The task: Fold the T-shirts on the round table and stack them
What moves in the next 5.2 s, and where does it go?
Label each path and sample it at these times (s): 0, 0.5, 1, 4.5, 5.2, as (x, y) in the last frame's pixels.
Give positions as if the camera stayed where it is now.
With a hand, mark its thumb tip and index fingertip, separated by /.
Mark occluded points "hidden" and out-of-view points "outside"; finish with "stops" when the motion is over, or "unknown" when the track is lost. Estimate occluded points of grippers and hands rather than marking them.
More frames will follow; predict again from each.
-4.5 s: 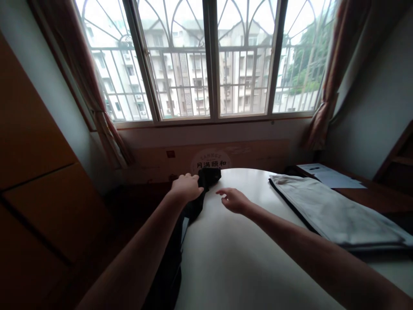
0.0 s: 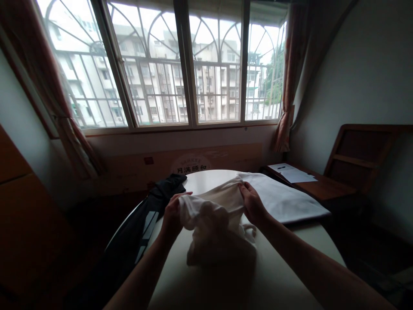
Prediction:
off-white T-shirt: (215, 222) (216, 210) (217, 220) (132, 224) (132, 224)
right hand: (239, 183)/(237, 186) (251, 178)/(248, 179) (232, 221)/(235, 222) (206, 192)/(201, 188) (260, 205)/(261, 210)

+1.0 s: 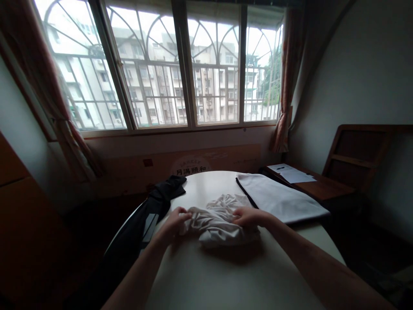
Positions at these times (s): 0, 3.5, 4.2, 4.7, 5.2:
off-white T-shirt: (218, 222) (132, 227) stops
white T-shirt: (281, 199) (281, 199) (280, 196) (281, 193) (229, 236)
left hand: (191, 214)/(188, 214) (119, 249)/(119, 232) (221, 235)/(219, 241) (220, 228)/(215, 236) (210, 216)/(207, 209)
right hand: (233, 223)/(236, 224) (206, 194)/(201, 189) (260, 206)/(262, 212) (269, 184)/(268, 191) outside

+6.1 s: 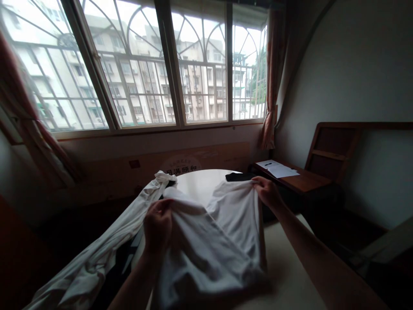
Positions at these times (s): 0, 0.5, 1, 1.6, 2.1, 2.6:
white T-shirt: (213, 241) (205, 220) (198, 219) (202, 224) (205, 232) (208, 230)
left hand: (168, 206)/(171, 202) (204, 218)/(206, 211) (206, 236)/(210, 238) (191, 212)/(188, 209) (195, 209)/(194, 216) (187, 204)/(190, 209)
right hand: (256, 184)/(251, 183) (206, 263)/(202, 266) (216, 290)/(219, 285) (227, 219)/(240, 221) (246, 214)/(242, 212) (239, 206)/(237, 200)

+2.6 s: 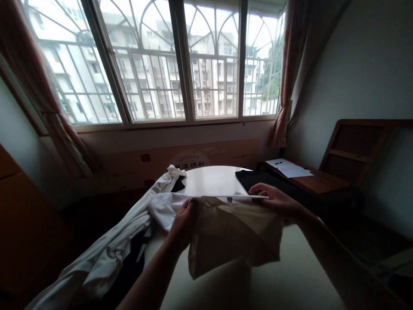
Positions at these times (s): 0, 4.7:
white T-shirt: (223, 226) (152, 209)
left hand: (200, 198)/(202, 203) (122, 224)/(120, 208)
right hand: (254, 204)/(251, 198) (185, 173)/(184, 163)

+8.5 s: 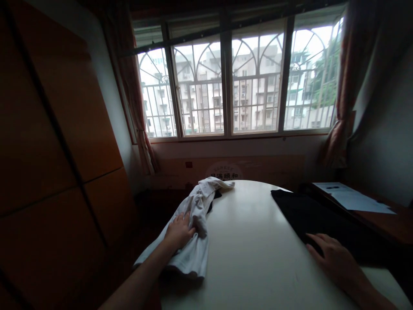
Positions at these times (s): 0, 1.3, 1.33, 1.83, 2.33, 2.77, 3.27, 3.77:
plain black T-shirt: (326, 226) (294, 262) (294, 263) (293, 253) (285, 258) (282, 260) (282, 260) (278, 268)
left hand: (194, 229)/(188, 214) (250, 239)/(254, 227) (249, 238)/(254, 227) (246, 219)/(245, 215) (246, 234)/(241, 221) (239, 231)/(240, 229) (236, 230)/(239, 226) (242, 232)/(249, 224)

